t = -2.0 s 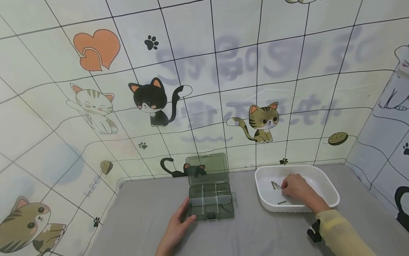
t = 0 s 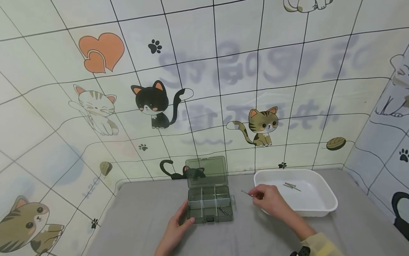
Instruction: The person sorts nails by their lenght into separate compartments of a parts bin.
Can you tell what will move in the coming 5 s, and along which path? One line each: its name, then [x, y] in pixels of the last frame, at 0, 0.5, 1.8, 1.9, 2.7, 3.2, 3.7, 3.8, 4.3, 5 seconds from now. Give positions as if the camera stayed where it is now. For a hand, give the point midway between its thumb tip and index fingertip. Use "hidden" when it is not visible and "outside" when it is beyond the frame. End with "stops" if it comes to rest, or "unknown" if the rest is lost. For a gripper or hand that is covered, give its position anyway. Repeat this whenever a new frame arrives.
thin metal nail: [246, 193] [240, 199] [222, 211] stops
thin metal nail: [296, 188] [296, 188] [296, 188] [296, 188] [296, 188] hidden hidden hidden hidden [287, 184]
right hand: [255, 199] [247, 203] [240, 199] [242, 199] [263, 194] [277, 193] [291, 186] [293, 186] [298, 186] [294, 190]

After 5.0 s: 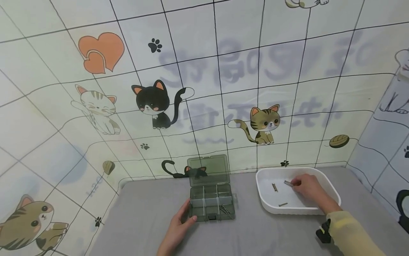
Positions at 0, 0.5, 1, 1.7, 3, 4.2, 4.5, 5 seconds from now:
thin metal nail: [289, 183] [288, 183] [287, 183] [286, 183] [261, 192] [243, 204] [239, 203] [227, 201]
right hand: [296, 188] [296, 189] [295, 190] [295, 189] [269, 196] [250, 208] [245, 207] [235, 207]

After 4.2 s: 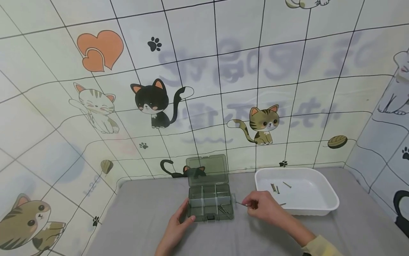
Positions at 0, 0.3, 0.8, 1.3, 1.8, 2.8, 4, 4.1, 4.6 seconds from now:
thin metal nail: [242, 204] [237, 203] [226, 201] [224, 206] [224, 210] hidden hidden hidden hidden
right hand: [249, 208] [244, 207] [234, 207] [231, 206] [242, 199] [275, 186] [280, 183] stops

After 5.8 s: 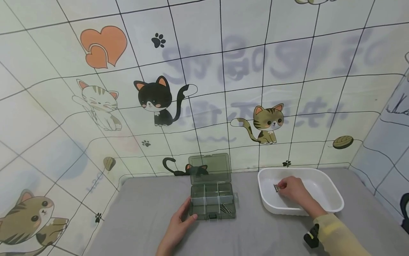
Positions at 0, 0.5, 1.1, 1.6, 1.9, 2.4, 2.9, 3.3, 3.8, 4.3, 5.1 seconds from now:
thin metal nail: [277, 188] [276, 186] [276, 186] [276, 182] [269, 178] [257, 179] [243, 184] [234, 190] [224, 197] [223, 203] hidden
right hand: [282, 191] [282, 190] [283, 189] [282, 186] [274, 181] [261, 182] [248, 187] [240, 192] [231, 200] [228, 204] [217, 204]

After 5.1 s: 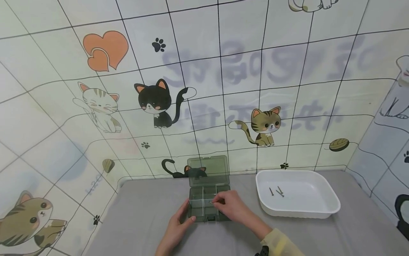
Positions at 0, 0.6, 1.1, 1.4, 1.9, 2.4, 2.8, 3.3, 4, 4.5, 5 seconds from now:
right hand: [215, 205] [222, 207] [251, 190] [261, 191] [272, 194] [277, 194] stops

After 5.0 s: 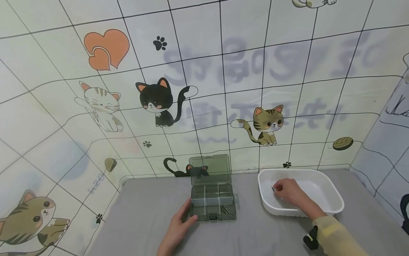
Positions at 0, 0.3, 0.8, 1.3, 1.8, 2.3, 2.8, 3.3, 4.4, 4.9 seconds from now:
thin metal nail: [273, 189] [273, 189] [272, 190] [274, 190] [267, 187] [258, 189] [251, 195] [240, 198] [220, 203] hidden
right hand: [278, 192] [277, 192] [279, 193] [279, 193] [273, 191] [264, 193] [256, 198] [246, 201] [225, 205] [217, 202]

